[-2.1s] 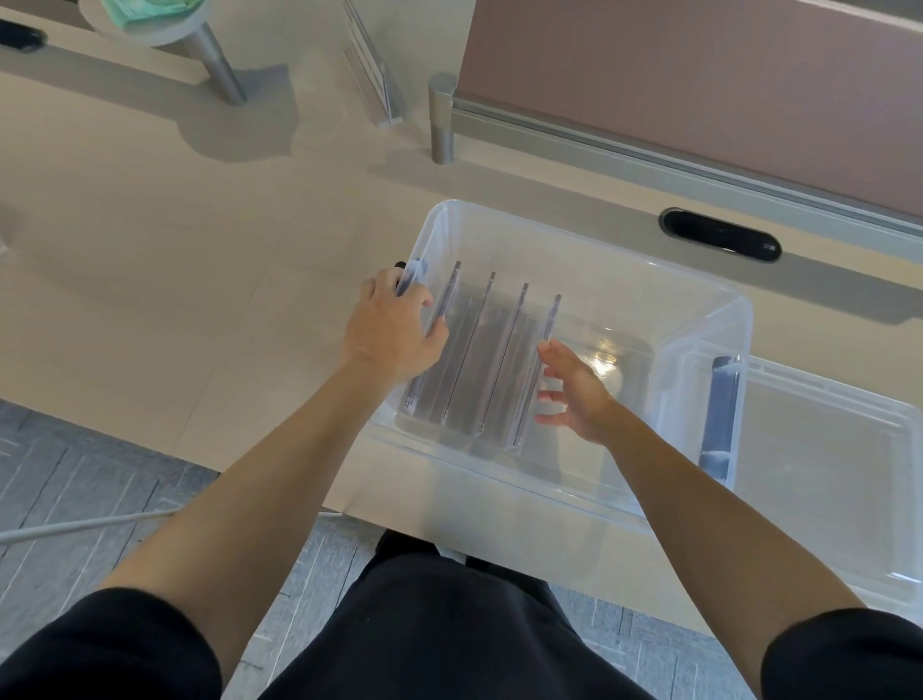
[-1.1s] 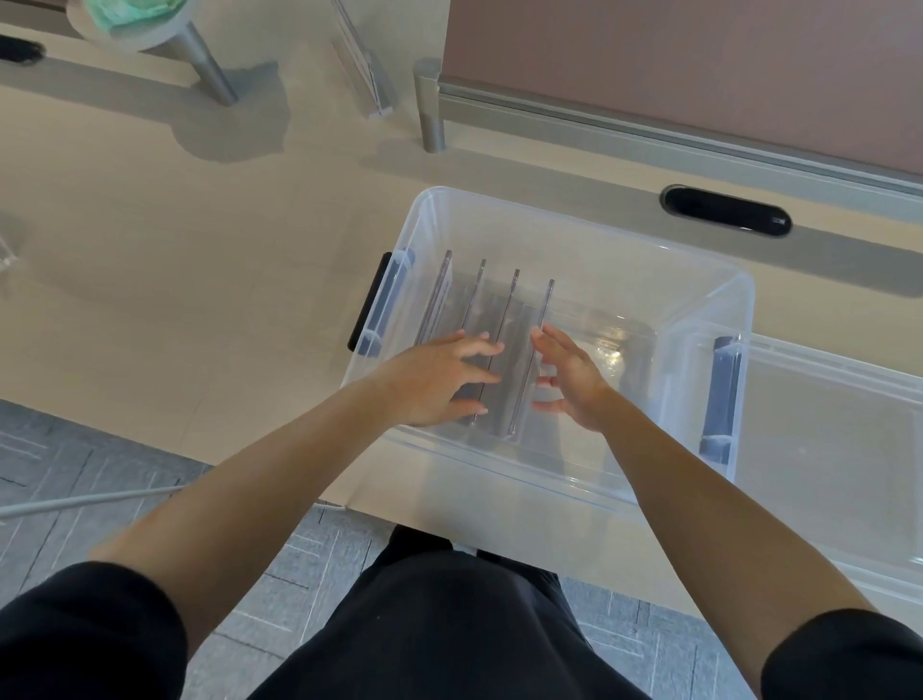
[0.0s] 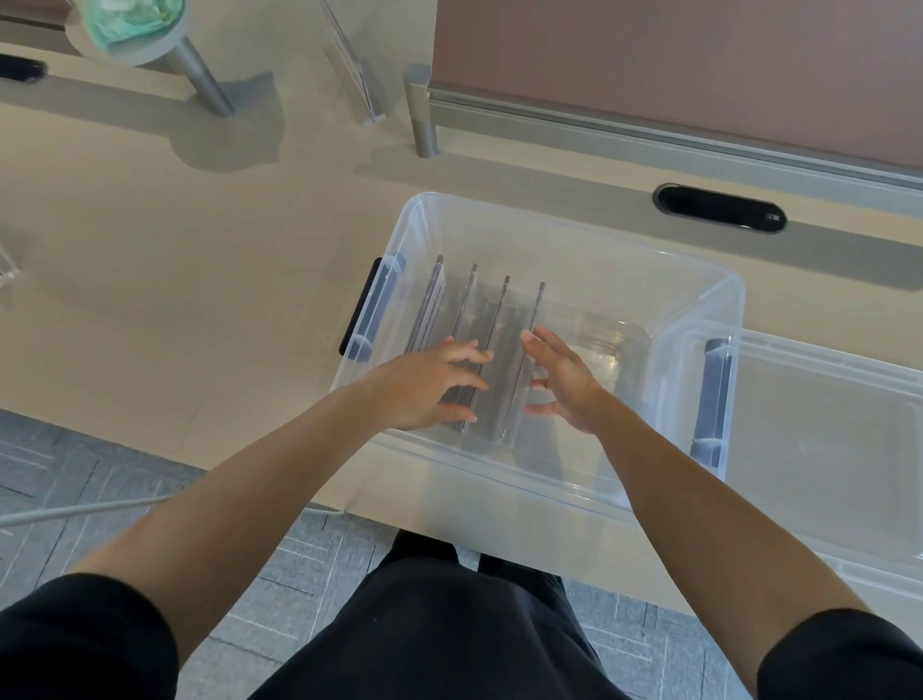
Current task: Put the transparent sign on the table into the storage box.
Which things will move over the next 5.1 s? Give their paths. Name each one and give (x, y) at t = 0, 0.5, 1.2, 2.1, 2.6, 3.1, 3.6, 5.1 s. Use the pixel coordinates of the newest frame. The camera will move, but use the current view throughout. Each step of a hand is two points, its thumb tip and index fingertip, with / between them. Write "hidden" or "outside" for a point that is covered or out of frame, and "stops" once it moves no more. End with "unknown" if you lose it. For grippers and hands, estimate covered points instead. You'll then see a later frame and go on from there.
clear acrylic sign with label: (353, 63) (353, 63) (353, 63) (353, 63) (344, 57) (314, 82) (284, 122) (602, 316)
left hand: (475, 413)/(489, 381) (476, 410)/(488, 382) (457, 360)/(465, 348) (252, 78)/(255, 65) (317, 50)/(325, 17) (281, 55)/(279, 45) (227, 137)/(221, 169) (553, 498)/(540, 334)
right hand: (522, 333)/(529, 329) (519, 330)/(527, 326) (528, 301)/(543, 321) (321, 39)/(336, 59) (351, 68)/(361, 68) (331, 63)/(323, 62) (264, 46)/(272, 34) (592, 238)/(619, 169)

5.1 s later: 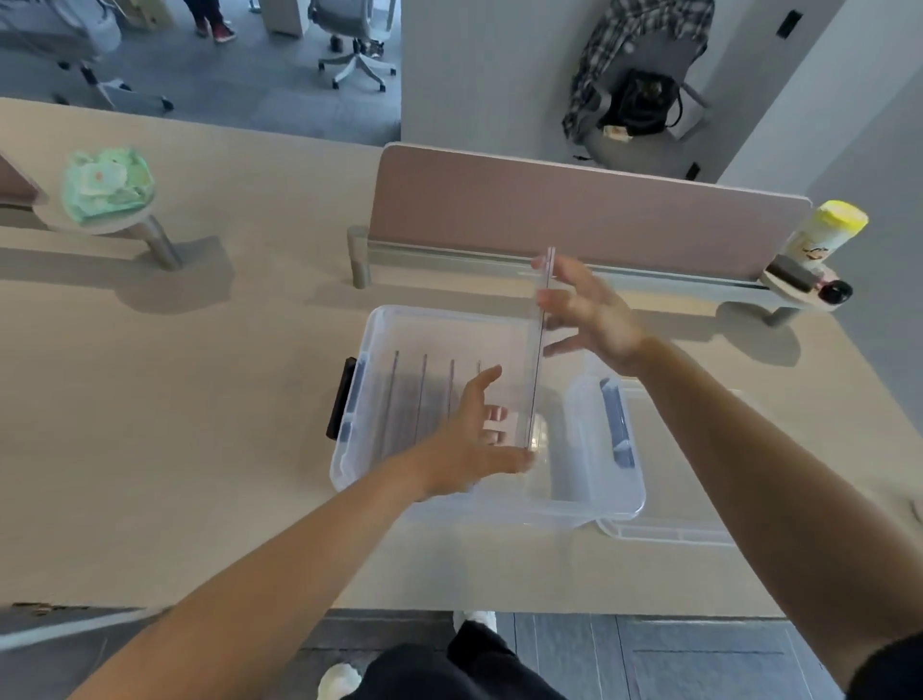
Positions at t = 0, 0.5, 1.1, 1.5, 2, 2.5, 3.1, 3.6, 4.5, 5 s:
clear acrylic sign with label: (538, 354) (529, 407) (521, 422) (514, 435) (515, 436) (507, 432) (506, 432) (505, 430) (493, 454) (493, 454)
left hand: (545, 461)/(504, 370) (543, 470)/(536, 452) (524, 474)/(524, 457) (515, 448)/(495, 434) (387, 410)/(365, 370) (393, 414)/(361, 367) (393, 412)/(361, 365) (392, 412)/(361, 366) (122, 476)/(142, 467) outside
right hand: (532, 295)/(528, 268) (519, 372)/(511, 356) (506, 388)/(500, 391) (513, 386)/(508, 386) (507, 392)/(515, 416) (499, 387)/(505, 416) (495, 387)/(501, 416) (493, 385)/(499, 416) (257, 399)/(266, 405) outside

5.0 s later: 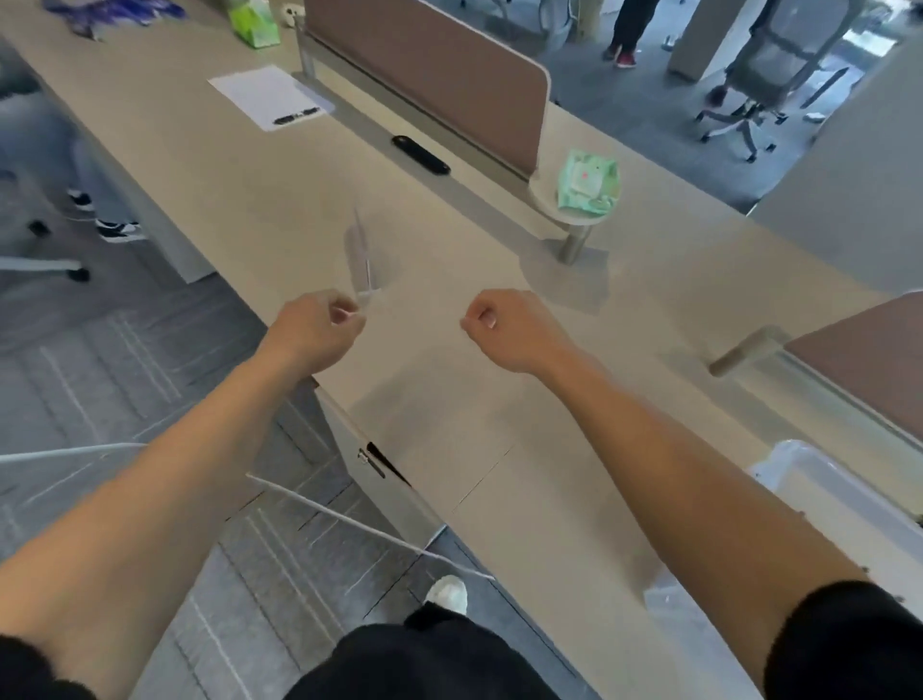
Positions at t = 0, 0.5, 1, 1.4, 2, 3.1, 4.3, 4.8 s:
clear acrylic sign with label: (361, 253) (352, 233) (367, 245) (419, 210) (635, 258) outside outside outside
left hand: (364, 311)/(359, 308) (368, 249)/(340, 245) (371, 251)/(354, 232) (404, 223)/(403, 207) (608, 296)/(618, 280) outside outside (911, 680)/(877, 667)
right hand: (466, 319)/(468, 328) (373, 193)/(382, 201) (344, 190)/(349, 200) (389, 161)/(403, 165) (629, 225)/(657, 223) outside outside outside

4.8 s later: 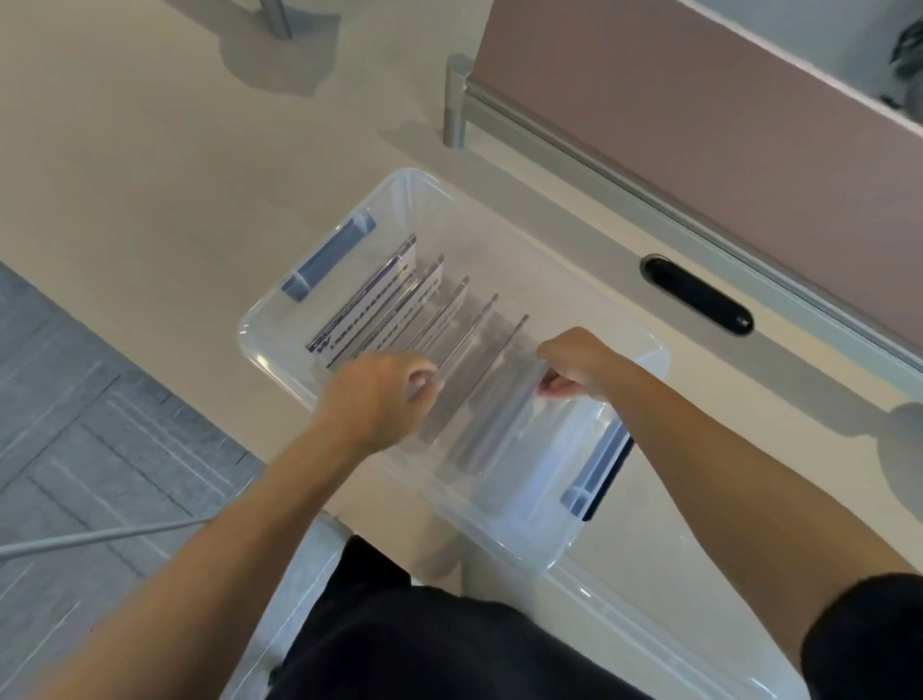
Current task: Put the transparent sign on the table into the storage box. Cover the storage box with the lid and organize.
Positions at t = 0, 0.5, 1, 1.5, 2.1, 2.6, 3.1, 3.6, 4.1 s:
clear acrylic sign with label: (511, 414) (518, 414) (512, 407) (510, 405) (508, 405) (547, 364) stops
clear plastic box lid: (685, 577) (685, 577) (685, 577) (685, 577) (685, 577) (685, 577) (685, 577) (651, 545) (674, 552)
left hand: (440, 380)/(433, 379) (383, 345)/(373, 347) (384, 345)/(375, 351) (382, 342)/(375, 348) (383, 344)/(377, 354) (556, 414)/(554, 399) (711, 471)/(723, 439) (677, 467)/(698, 427) (698, 469)/(719, 431)
right hand: (546, 371)/(550, 365) (531, 354)/(525, 382) (532, 355)/(520, 392) (528, 356)/(517, 394) (528, 358)/(517, 394) (641, 394)/(626, 409) (799, 517)/(812, 491) (721, 500)/(745, 453) (743, 501)/(771, 466)

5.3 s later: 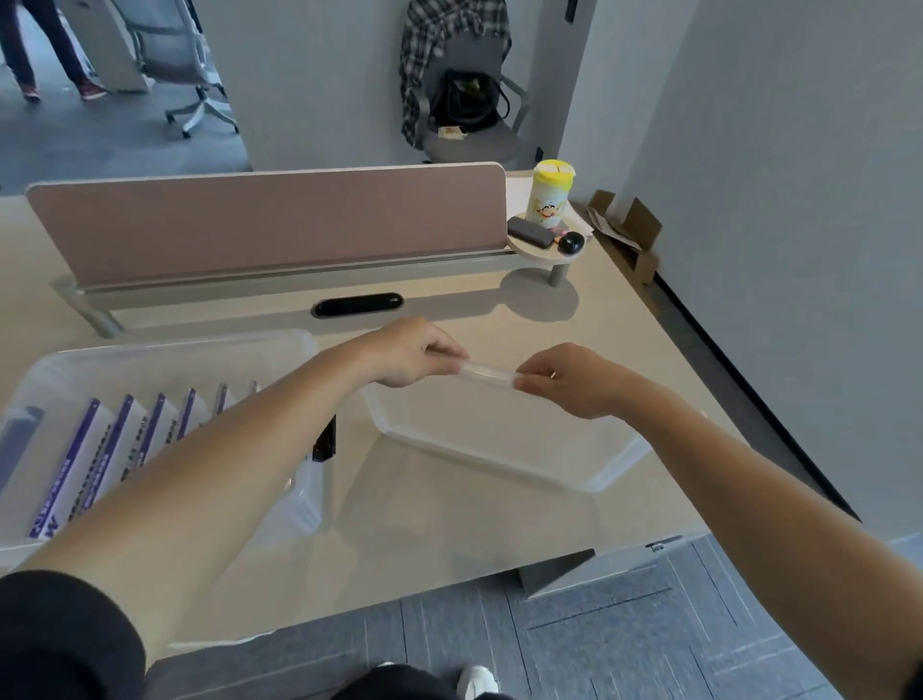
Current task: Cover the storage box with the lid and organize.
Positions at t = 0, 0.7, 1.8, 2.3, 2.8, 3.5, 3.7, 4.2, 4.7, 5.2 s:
clear plastic box lid: (505, 421) (515, 390) (68, 444) (104, 442) (107, 445) (107, 440) (107, 440) (107, 440) (169, 427) (202, 424)
left hand: (460, 366)/(467, 359) (454, 397)/(452, 383) (28, 549)/(30, 525) (69, 541)/(85, 513) (71, 548)/(87, 514) (63, 457)/(56, 413) (54, 461)/(50, 418) (99, 426)/(91, 388) (152, 398)/(144, 358) (136, 390)/(130, 360)
right hand: (514, 378)/(519, 382) (528, 391)/(524, 367) (158, 526)/(145, 509) (183, 539)/(178, 511) (182, 545)/(179, 517) (200, 444)/(240, 399) (187, 453)/(230, 404) (206, 430)/(247, 395) (161, 398)/(194, 356) (201, 384)/(213, 356)

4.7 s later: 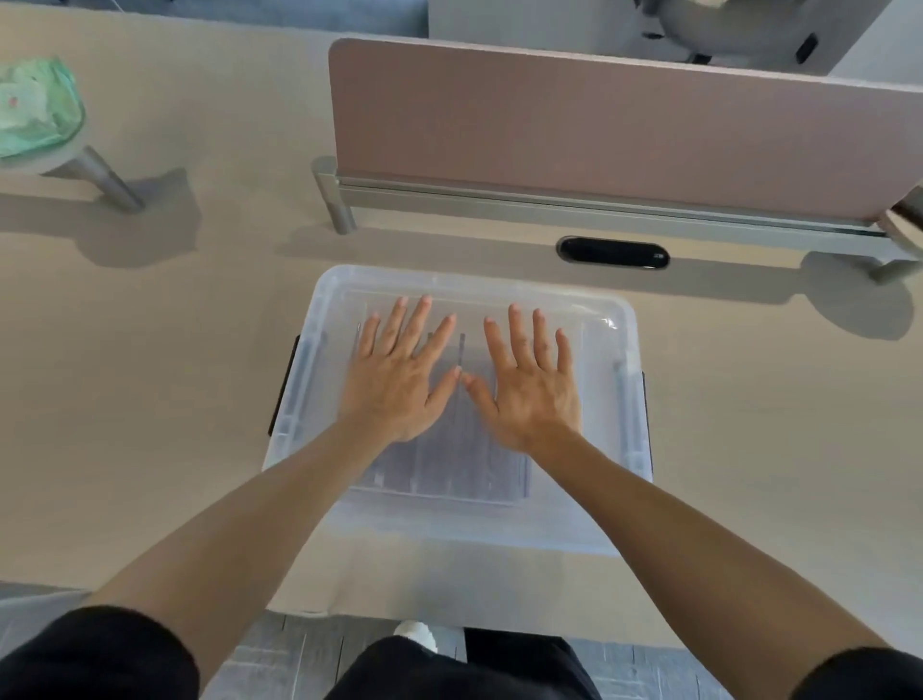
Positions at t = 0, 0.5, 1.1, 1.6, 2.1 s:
left hand: (456, 366)/(446, 309) (436, 348)/(422, 303) (348, 342)/(313, 380) (388, 360)/(320, 352) (384, 355)/(316, 381)
right hand: (469, 370)/(494, 316) (510, 362)/(513, 321) (604, 348)/(618, 389) (563, 368)/(615, 374) (546, 376)/(629, 375)

